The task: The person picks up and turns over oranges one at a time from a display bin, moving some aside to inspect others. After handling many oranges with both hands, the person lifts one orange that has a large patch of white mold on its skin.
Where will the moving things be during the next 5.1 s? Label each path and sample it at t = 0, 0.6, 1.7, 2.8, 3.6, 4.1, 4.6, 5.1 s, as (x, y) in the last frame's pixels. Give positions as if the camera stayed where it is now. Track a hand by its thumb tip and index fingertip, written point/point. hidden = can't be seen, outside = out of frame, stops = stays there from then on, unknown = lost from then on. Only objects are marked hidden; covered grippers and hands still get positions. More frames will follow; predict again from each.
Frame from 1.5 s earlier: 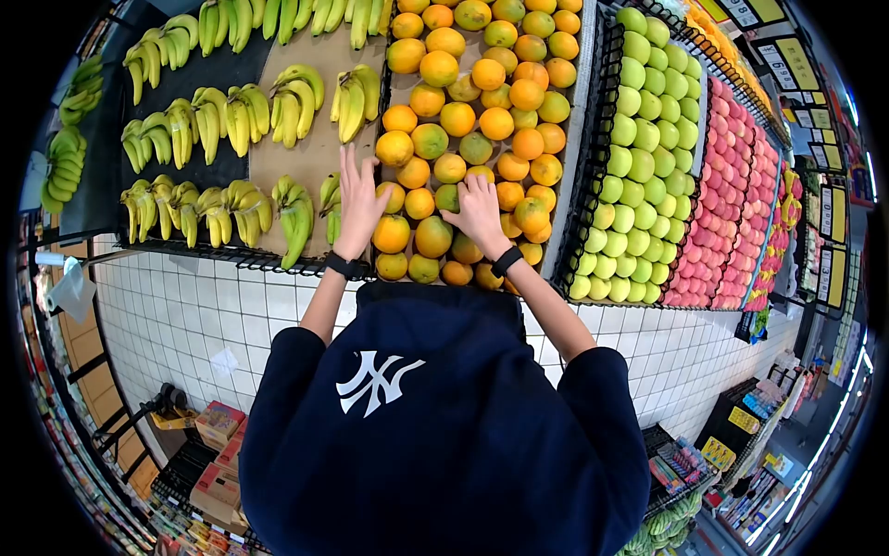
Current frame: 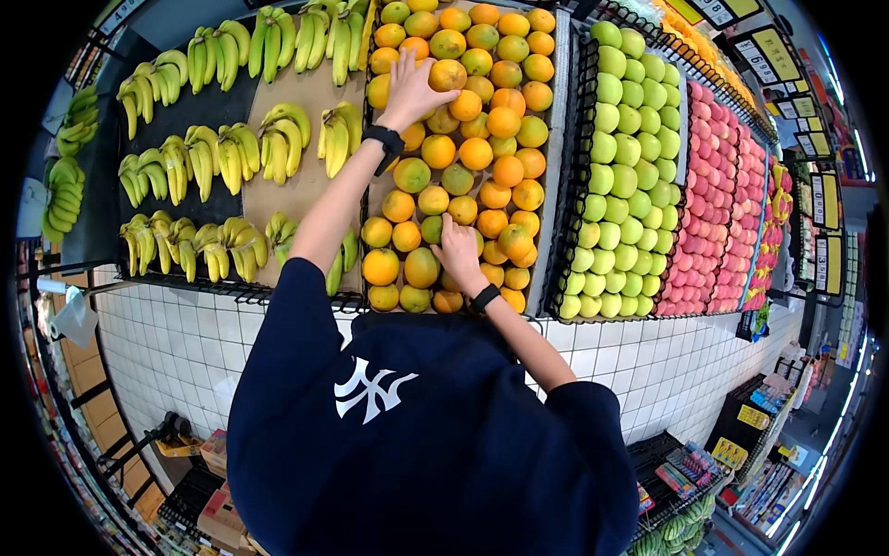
bright orange: (465, 106) (465, 106) (465, 106) (465, 106) (465, 106) (465, 106) (445, 158) (443, 162)
green-yellow orange: (411, 175) (411, 175) (407, 172) (461, 227) (458, 253) (480, 202) (481, 208) (483, 210)
yellowish orange: (447, 75) (446, 112) stops
left hand: (458, 92)/(431, 53) (393, 113)/(387, 92) (387, 167)/(382, 133) (399, 217)/(393, 185) (405, 217)/(397, 184) (434, 186)/(417, 149) (458, 162)/(440, 129) (453, 168)/(434, 137)
right hand: (432, 243)/(445, 210) (430, 243)/(444, 212) (398, 185)/(420, 151) (446, 230)/(473, 207) (443, 261)/(469, 235) (464, 210)/(498, 182) (467, 218)/(500, 185) (473, 169)/(490, 153)

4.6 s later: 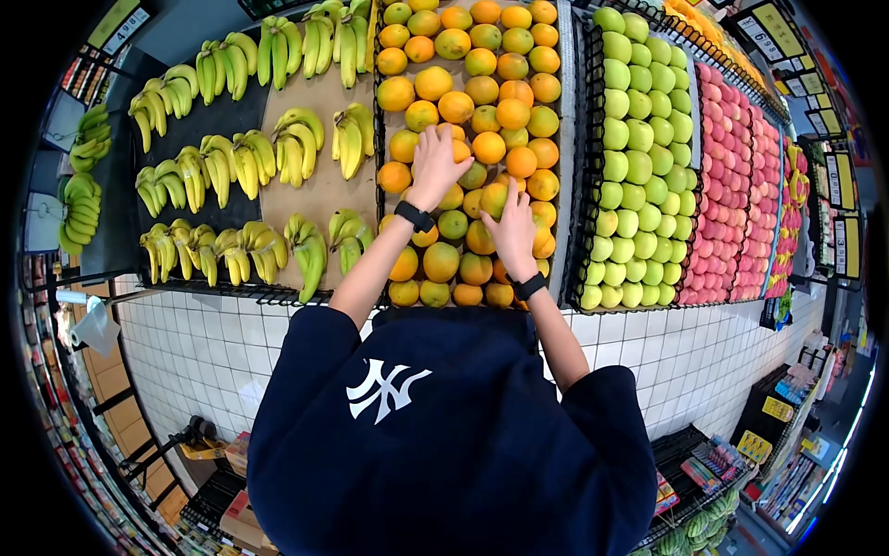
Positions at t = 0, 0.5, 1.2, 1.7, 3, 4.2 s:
orange with white mold: (451, 135) (451, 135) (434, 149) (428, 149) (311, 200) (665, 209)
bright orange: (456, 152) (454, 155) (405, 174) (402, 176) (406, 179) (410, 180)
left hand: (470, 156)/(450, 124) (465, 161)/(445, 132) (420, 175)/(393, 159) (418, 176)/(394, 159) (421, 182)/(395, 163) (423, 184)/(397, 165)
right hand: (482, 210)/(514, 176) (484, 161)/(501, 144) (440, 124)/(464, 139) (438, 129)/(458, 137) (480, 120)/(440, 115) (661, 161)/(609, 146)

